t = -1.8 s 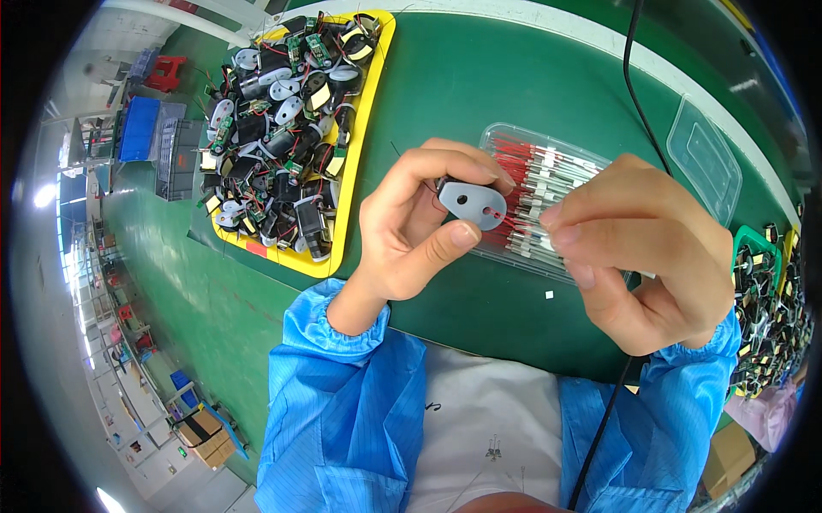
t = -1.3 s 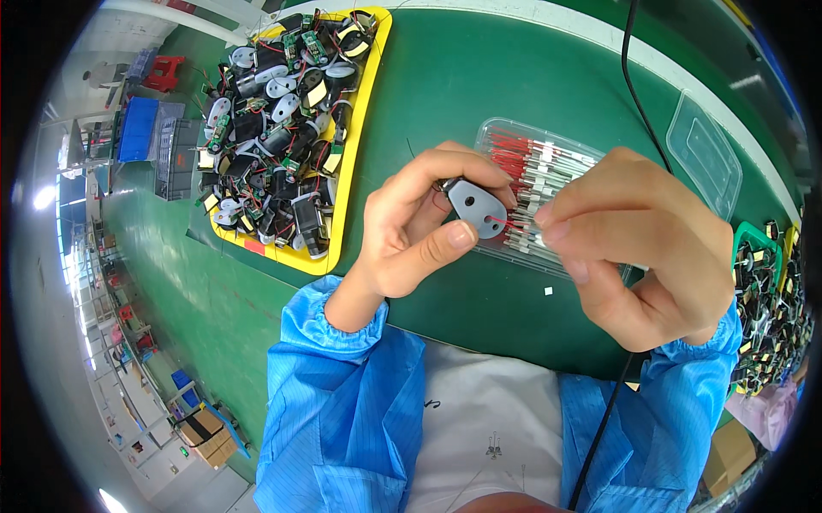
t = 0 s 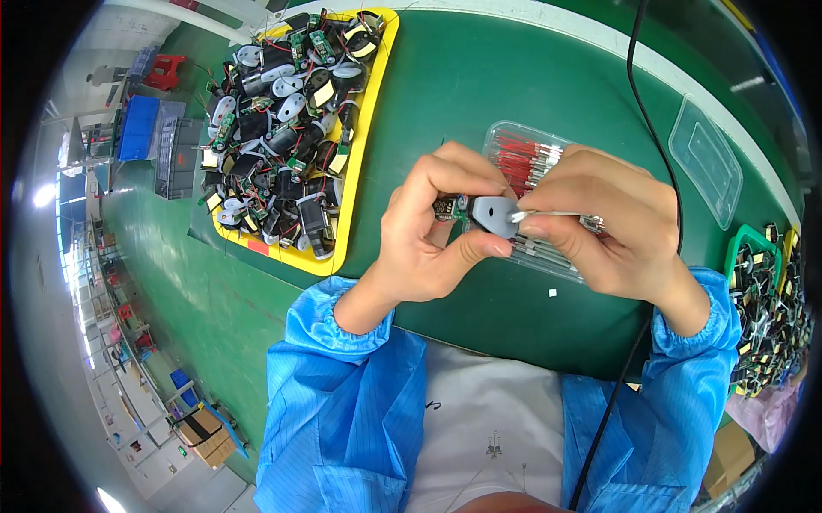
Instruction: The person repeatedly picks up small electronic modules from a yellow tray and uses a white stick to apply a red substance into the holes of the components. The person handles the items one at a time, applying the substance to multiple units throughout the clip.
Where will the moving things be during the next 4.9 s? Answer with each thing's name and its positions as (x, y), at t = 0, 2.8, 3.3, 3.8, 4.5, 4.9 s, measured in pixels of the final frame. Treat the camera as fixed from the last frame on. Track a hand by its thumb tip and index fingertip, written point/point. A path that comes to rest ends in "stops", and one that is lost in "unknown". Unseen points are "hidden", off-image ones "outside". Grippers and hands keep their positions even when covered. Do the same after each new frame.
black electronic module with gray cap: (482, 213) hidden hidden (496, 222) (547, 144) (549, 156)
white stick with red wires: (546, 214) hidden hidden hidden (645, 155) (626, 144)

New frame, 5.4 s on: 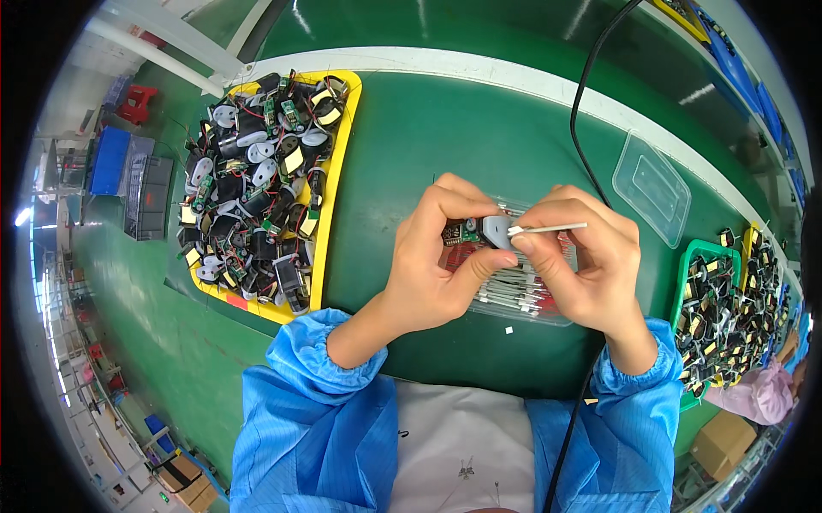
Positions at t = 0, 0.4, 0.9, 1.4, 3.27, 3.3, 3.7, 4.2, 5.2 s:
black electronic module with gray cap: (483, 232) (489, 239) (487, 238) (485, 224) (619, 81) stops
white stick with red wires: (546, 228) (558, 237) (557, 236) (541, 218) (641, 96) (641, 96) (641, 96) (641, 96) hidden
black electronic module with gray cap: (316, 185) (316, 185) (316, 185) (316, 185) (437, 188) (434, 189) (435, 201) (469, 226) (475, 241)
white stick with red wires: hidden hidden hidden hidden (528, 221) (529, 219) (585, 204) (601, 222) (612, 270)
left hand: (516, 260)/(488, 214) (517, 269)/(488, 219) (513, 270)/(490, 216) (505, 245)/(489, 197) (471, 225)/(444, 162) (470, 223)/(442, 164) (456, 221)/(449, 174) (492, 260)/(471, 198) (495, 281)/(475, 215)
right hand: (521, 237)/(525, 227) (520, 244)/(524, 234) (528, 239)/(533, 228) (508, 240)/(520, 198) (529, 224)/(534, 215) (531, 226)/(538, 216) (590, 221)/(600, 199) (590, 238)/(591, 203) (596, 292)/(614, 247)

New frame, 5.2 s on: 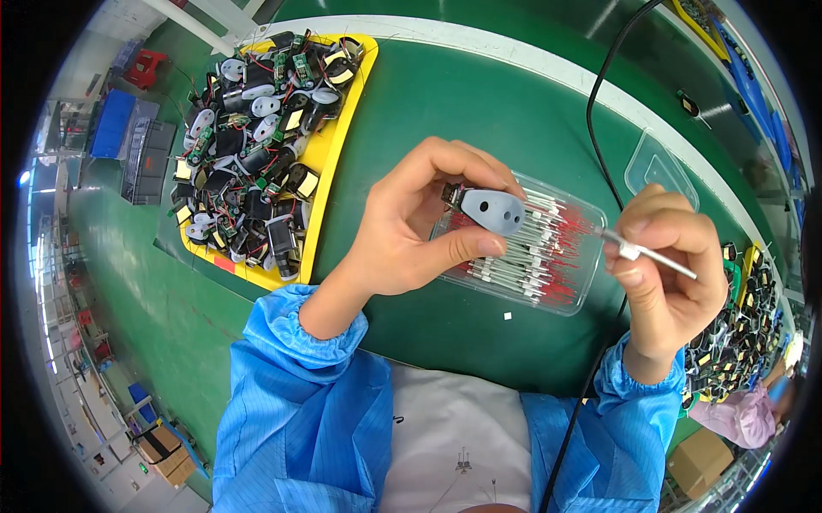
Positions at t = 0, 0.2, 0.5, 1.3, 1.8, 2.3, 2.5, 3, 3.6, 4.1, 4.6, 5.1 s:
black electronic module with gray cap: (488, 209) (485, 206) (465, 216) (456, 256) (445, 221) (501, 253) (505, 252) (502, 245) (502, 243) (506, 246) (502, 236) (501, 235)
white stick with red wires: (636, 250) (626, 260) (614, 254) (550, 244) (636, 223) (638, 265) (632, 260) (635, 275) (626, 259) (627, 256) (614, 272) (595, 278)
left hand: (506, 254)/(491, 181) (506, 253)/(487, 178) (489, 247)/(485, 198) (509, 282)/(509, 279) (491, 247)/(499, 228) (516, 302)/(513, 229) (517, 299)/(515, 230) (517, 291)/(514, 223) (516, 285)/(513, 220) (518, 286)/(516, 226) (516, 279)/(515, 212) (516, 276)/(516, 209)
right hand: (620, 271)/(638, 227) (612, 279)/(630, 237) (593, 267)/(611, 233) (542, 274)/(540, 242) (619, 238)/(623, 211) (618, 281)/(631, 246) (609, 271)/(625, 243) (605, 284)/(628, 256) (602, 269)/(624, 243) (602, 261)/(622, 239) (583, 268)/(612, 247) (549, 275)/(594, 254)

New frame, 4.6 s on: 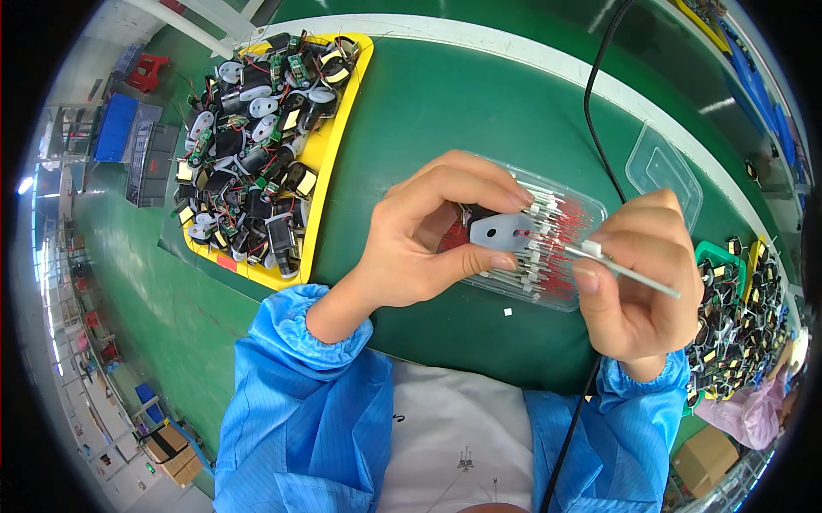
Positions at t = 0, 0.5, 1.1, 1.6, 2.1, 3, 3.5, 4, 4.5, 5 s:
black electronic module with gray cap: (496, 230) (496, 226) (475, 209) (471, 239) (458, 235) (454, 259) (460, 252) (457, 238) (465, 240) (580, 140)
white stick with red wires: (610, 264) (592, 270) (558, 223) (546, 258) (534, 245) (534, 257) (535, 233) (532, 227) (537, 227) (650, 136)
left hand: (511, 274)/(508, 204) (511, 270)/(509, 202) (508, 256)/(506, 190) (513, 277)/(508, 220) (519, 264)/(501, 208) (522, 273)/(502, 210) (525, 264)/(498, 209) (521, 252)/(494, 203) (511, 243)/(498, 200) (398, 177)/(385, 127)
right hand: (578, 261)/(607, 239) (544, 268)/(588, 245) (543, 229)/(553, 210) (536, 253)/(541, 237) (527, 232)/(536, 219) (525, 244)/(535, 225) (527, 233)/(536, 216) (524, 226)/(530, 211) (528, 222)/(531, 209) (613, 150)/(613, 127)

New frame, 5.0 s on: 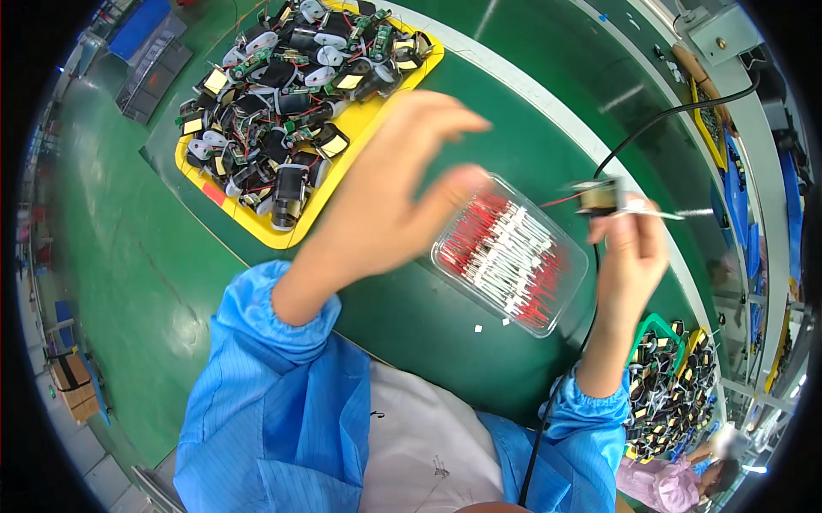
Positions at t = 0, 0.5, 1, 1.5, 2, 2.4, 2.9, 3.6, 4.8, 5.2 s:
black electronic module with gray cap: (604, 198) (647, 171) (652, 179) (666, 202) stops
white stick with red wires: (652, 212) (670, 181) (672, 188) (676, 207) hidden hidden hidden hidden hidden hidden
black electronic module with gray cap: (290, 192) (298, 181) (414, 82) (520, 142) (513, 175) (507, 181) (513, 200) (518, 237) (519, 240) (526, 220)
white stick with red wires: hidden hidden hidden hidden (623, 254) (626, 205) (624, 235) (614, 280) (579, 283) (577, 231)
left hand: (462, 170)/(465, 125) (303, 188)/(267, 180) (411, 108)/(396, 94) (518, 171)/(516, 136) (526, 201)/(530, 156) (507, 165)/(539, 157) (522, 239)/(528, 189) (522, 276)/(535, 227) (521, 277)/(537, 229) (525, 255)/(533, 207)
right hand: (617, 215)/(620, 198) (656, 165)/(650, 178) (624, 194)/(617, 191) (524, 252)/(529, 246) (642, 228)/(640, 223) (656, 200)/(634, 172) (629, 242)/(623, 220) (571, 287)/(615, 270) (542, 278)/(583, 268) (557, 239)/(569, 219)

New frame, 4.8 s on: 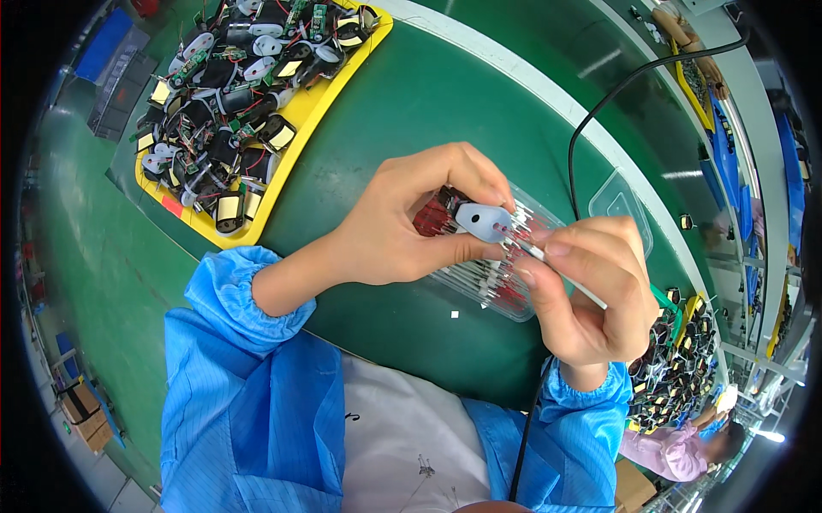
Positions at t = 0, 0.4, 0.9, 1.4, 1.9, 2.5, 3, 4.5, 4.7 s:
black electronic module with gray cap: (479, 219) (488, 195) (488, 215) (478, 207) (484, 220) (479, 232) (481, 233) (476, 204) (484, 198)
white stick with red wires: (552, 265) (548, 203) (544, 234) (524, 225) (545, 231) (535, 257) (542, 245) (540, 200) (549, 197)
left hand: (488, 260)/(500, 205) (491, 235)/(497, 179) (492, 249)/(488, 199) (489, 247)/(485, 194) (492, 262)/(493, 206) (488, 267)/(491, 211) (491, 262)/(490, 203) (494, 234)/(486, 188) (495, 227)/(493, 178)
right hand: (509, 262)/(555, 249) (525, 214)/(538, 190) (523, 233)/(537, 220) (513, 225)/(531, 217) (516, 234)/(528, 220) (509, 256)/(530, 236) (511, 238)/(530, 227) (507, 209)/(524, 205) (503, 215)/(524, 186)

